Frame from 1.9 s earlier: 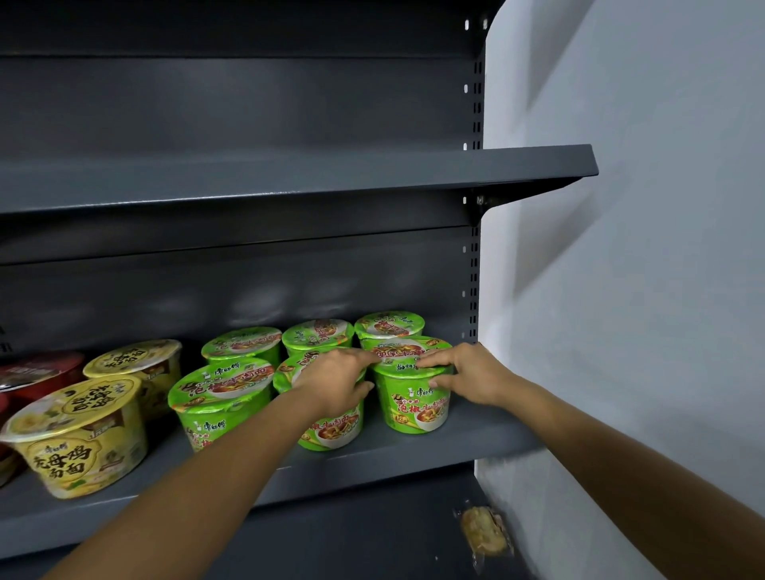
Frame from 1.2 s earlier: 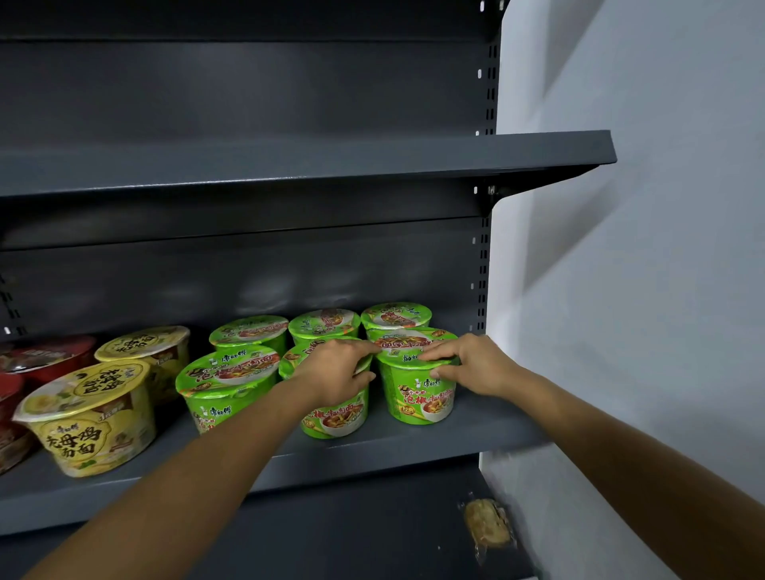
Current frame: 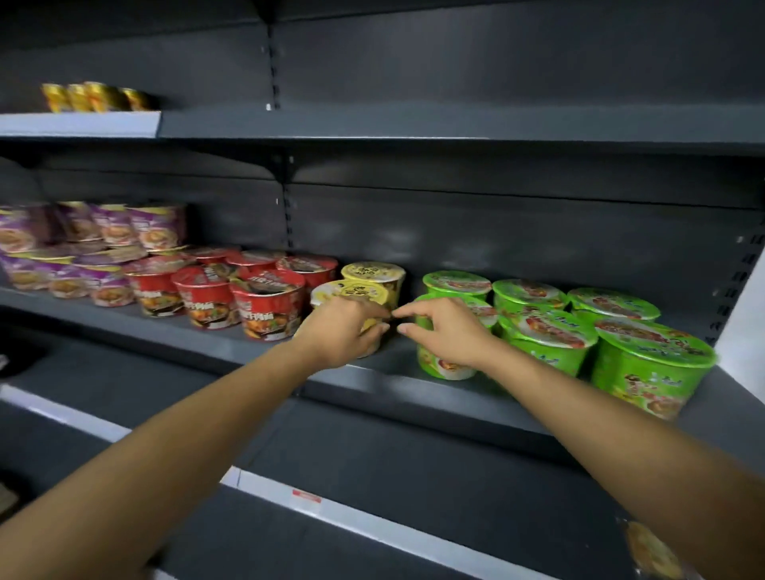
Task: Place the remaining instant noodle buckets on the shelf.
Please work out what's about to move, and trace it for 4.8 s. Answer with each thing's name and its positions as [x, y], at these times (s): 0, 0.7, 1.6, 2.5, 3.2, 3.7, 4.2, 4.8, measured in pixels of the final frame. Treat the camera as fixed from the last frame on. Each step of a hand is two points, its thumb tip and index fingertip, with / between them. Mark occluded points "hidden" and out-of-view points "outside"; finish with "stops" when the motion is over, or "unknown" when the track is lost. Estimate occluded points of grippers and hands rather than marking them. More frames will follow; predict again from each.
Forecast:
left hand: [387, 322]/[392, 310] [156, 424]/[138, 443] outside outside outside outside outside outside
right hand: [399, 326]/[390, 312] [155, 435]/[155, 435] outside/[3, 485] outside outside unknown

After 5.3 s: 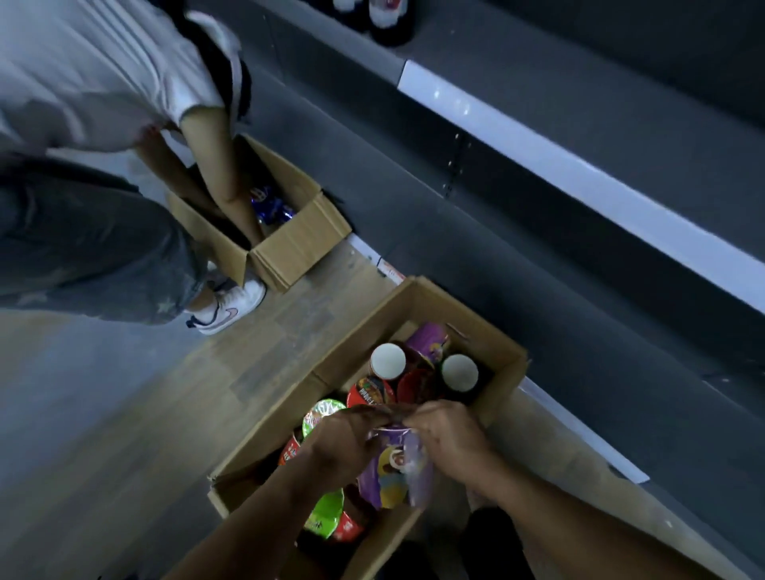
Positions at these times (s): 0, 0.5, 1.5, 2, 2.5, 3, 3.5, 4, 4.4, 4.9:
purple instant noodle bucket: [393, 468] [535, 409] hidden hidden hidden hidden hidden hidden hidden hidden
left hand: [385, 431]/[401, 407] [524, 351]/[527, 329] unknown
right hand: [409, 421]/[400, 419] [569, 347]/[548, 339] unknown

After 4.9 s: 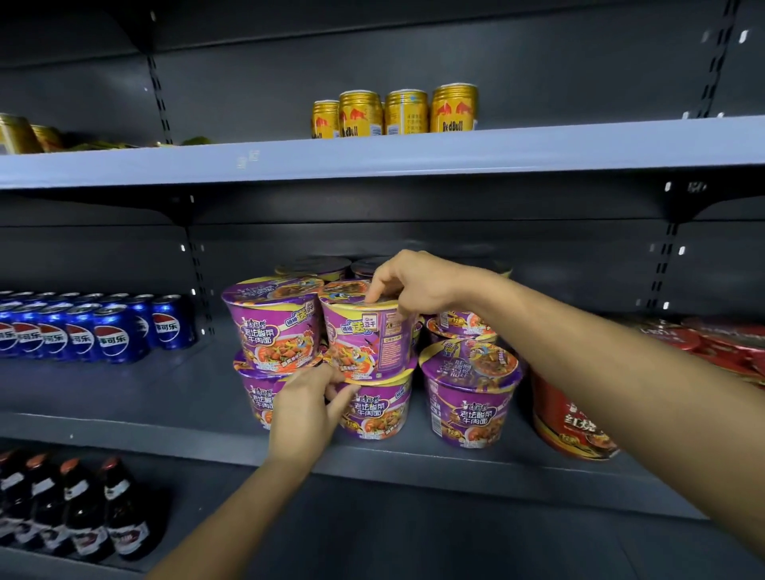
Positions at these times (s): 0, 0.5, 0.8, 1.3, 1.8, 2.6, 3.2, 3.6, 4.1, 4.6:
left hand: [357, 390]/[342, 389] [353, 388]/[342, 388] [352, 387]/[342, 387] [351, 387]/[344, 383] [349, 389]/[342, 381] [354, 383]/[343, 378] stops
right hand: [394, 316]/[365, 303] [352, 320]/[346, 293] [390, 319]/[354, 299] [367, 322]/[353, 295] [387, 319]/[358, 298] [373, 323]/[361, 299] [371, 322]/[360, 302] [370, 322]/[359, 301] [377, 320]/[357, 293] [374, 321]/[358, 291]

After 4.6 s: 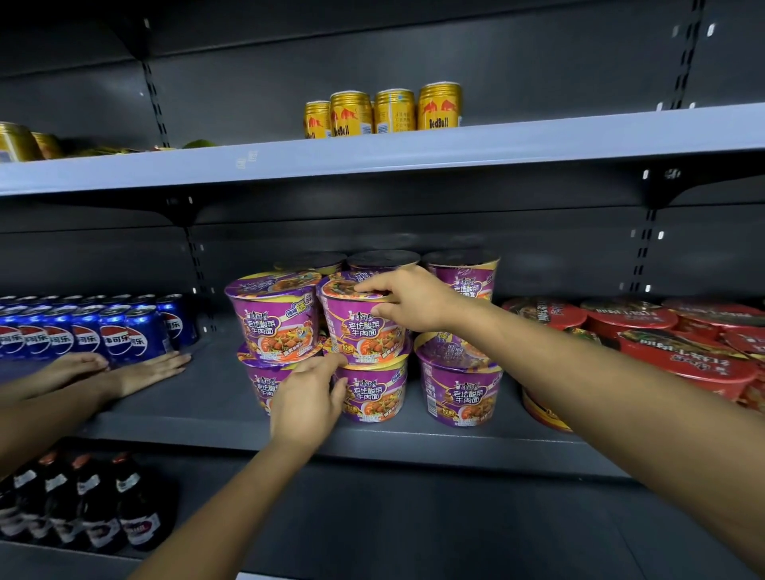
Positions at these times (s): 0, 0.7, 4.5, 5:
left hand: [343, 380]/[343, 360] [343, 396]/[341, 378] outside outside
right hand: [370, 309]/[353, 282] [399, 339]/[384, 320] outside outside

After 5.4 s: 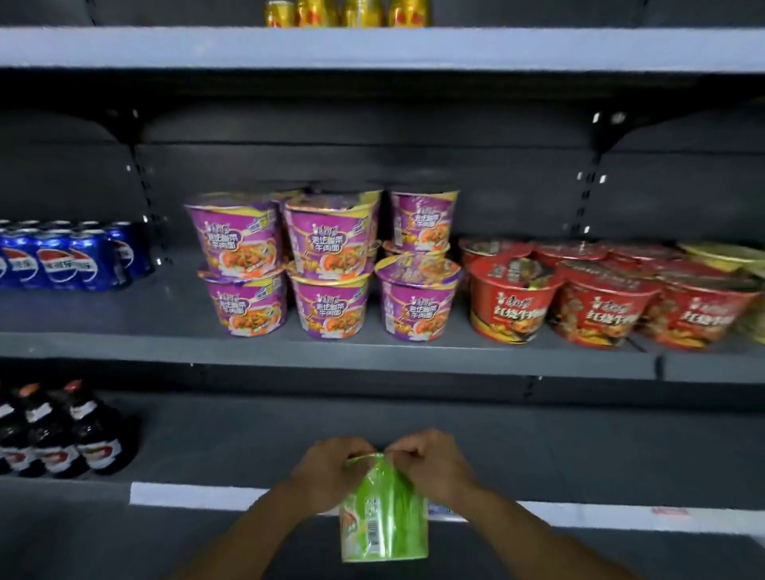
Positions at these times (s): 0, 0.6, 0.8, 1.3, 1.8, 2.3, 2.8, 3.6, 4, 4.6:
green instant noodle bucket: [384, 508] [558, 416] [680, 392] outside outside outside outside outside outside outside
left hand: [372, 458]/[377, 468] [545, 354]/[552, 364] [658, 326]/[672, 338] outside outside outside outside outside outside outside
right hand: [391, 454]/[383, 457] [567, 353]/[556, 354] [694, 328]/[687, 326] outside outside outside outside outside outside outside

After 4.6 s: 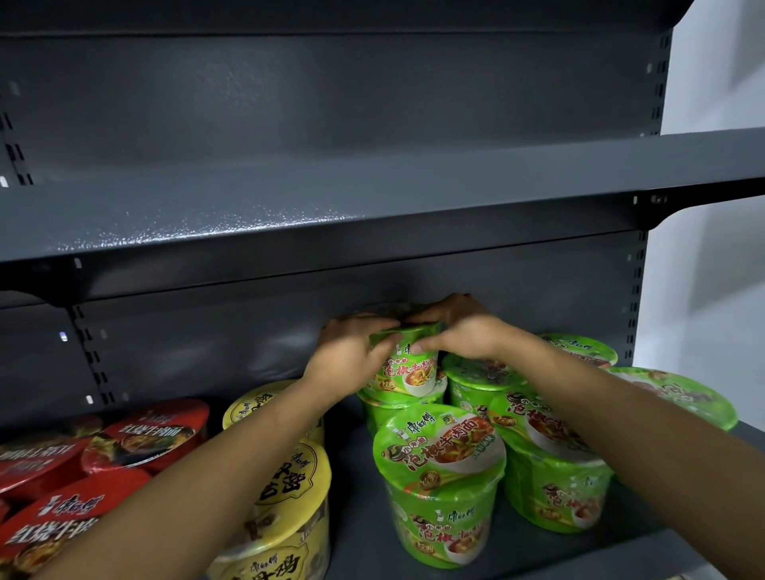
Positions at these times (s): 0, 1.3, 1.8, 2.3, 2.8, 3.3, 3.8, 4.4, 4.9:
green instant noodle bucket: [404, 359] [403, 360] [404, 359] [432, 349] stops
green instant noodle bucket: [580, 352] [580, 352] [580, 352] [580, 352] [553, 361] [550, 362] [576, 352] [544, 317] [501, 341]
left hand: [400, 335]/[399, 324] [387, 340]/[394, 328] [381, 341]/[393, 328] [418, 307]/[434, 295] [540, 349]/[536, 330] [540, 369]/[529, 351] [544, 357]/[532, 326] [523, 310]/[513, 264] [477, 315]/[472, 303]
right hand: [408, 350]/[402, 317] [406, 351]/[399, 319] [407, 350]/[409, 323] [498, 330]/[483, 315] [566, 382]/[545, 341] [560, 372]/[545, 350] [577, 335]/[567, 327] [547, 285]/[537, 276] [493, 313]/[481, 299]

